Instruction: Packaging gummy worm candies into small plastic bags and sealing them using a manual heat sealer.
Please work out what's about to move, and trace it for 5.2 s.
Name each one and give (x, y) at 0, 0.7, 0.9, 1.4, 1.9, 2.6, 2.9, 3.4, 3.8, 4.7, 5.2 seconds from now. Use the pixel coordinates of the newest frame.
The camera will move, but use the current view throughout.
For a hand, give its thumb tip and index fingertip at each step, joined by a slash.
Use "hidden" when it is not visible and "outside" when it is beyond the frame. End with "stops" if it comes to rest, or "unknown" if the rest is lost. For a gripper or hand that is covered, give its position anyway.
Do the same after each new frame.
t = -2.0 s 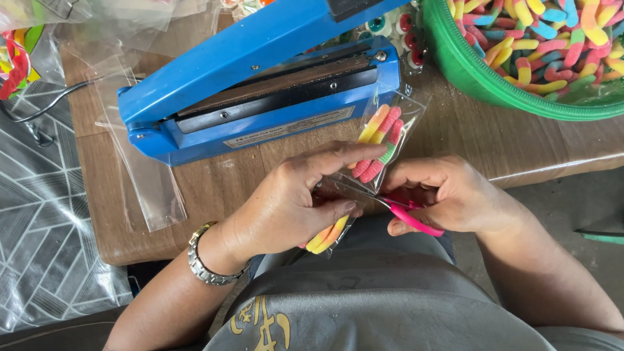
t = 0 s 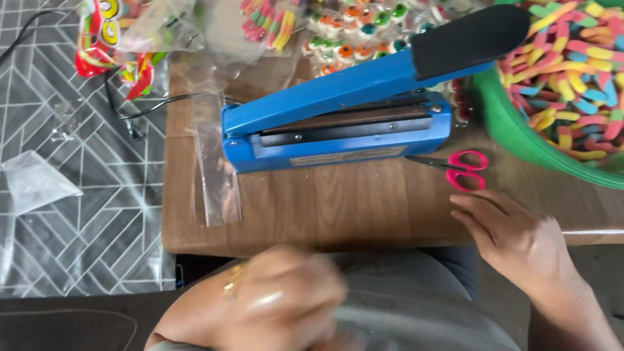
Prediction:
long clear plastic bag: hidden hidden hidden (207, 149) (189, 122) (382, 195) (391, 210) (409, 189) (411, 185) (393, 211) (400, 206)
left hand: (397, 339)/(395, 307) (146, 283)/(158, 303) (160, 145)/(161, 153) (191, 143)/(191, 142) (173, 145)/(168, 150) (364, 219)/(377, 173) (418, 185)/(414, 186) (422, 155)/(412, 178) (425, 156)/(431, 154) (423, 194)/(414, 201) (425, 185)/(418, 196)
right hand: (457, 211)/(453, 198) (409, 221)/(405, 213) (407, 221)/(405, 213) (400, 222)/(399, 213) (386, 228)/(383, 219) (422, 180)/(426, 165) (433, 170)/(443, 174) (458, 154)/(457, 154) (431, 175)/(439, 145) (437, 180)/(446, 181) (443, 175)/(453, 179)

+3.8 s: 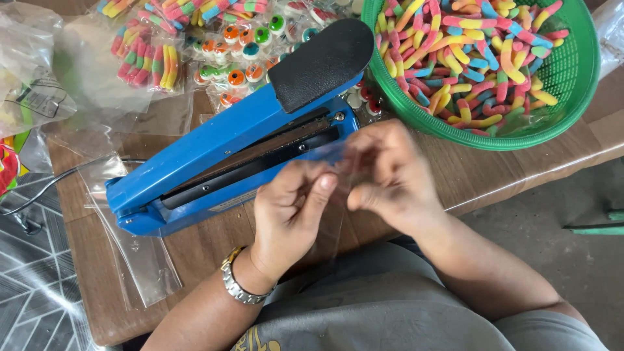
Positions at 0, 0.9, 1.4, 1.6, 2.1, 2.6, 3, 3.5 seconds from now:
long clear plastic bag: (330, 210) (327, 233) (331, 227) (336, 214) (334, 211) stops
yellow-orange gummy worms: hidden hidden hidden hidden hidden (444, 107) (455, 85) (393, 148)
left hand: (333, 178)/(339, 173) (353, 205)/(346, 214) (351, 197)/(348, 208) (342, 190)/(352, 194) stops
right hand: (345, 196)/(348, 158) (359, 191)/(367, 189) (362, 186)/(373, 185) (447, 101)/(450, 88) (447, 111)/(440, 88) (461, 115)/(443, 96) (469, 86)/(460, 71) (419, 141)/(406, 126)

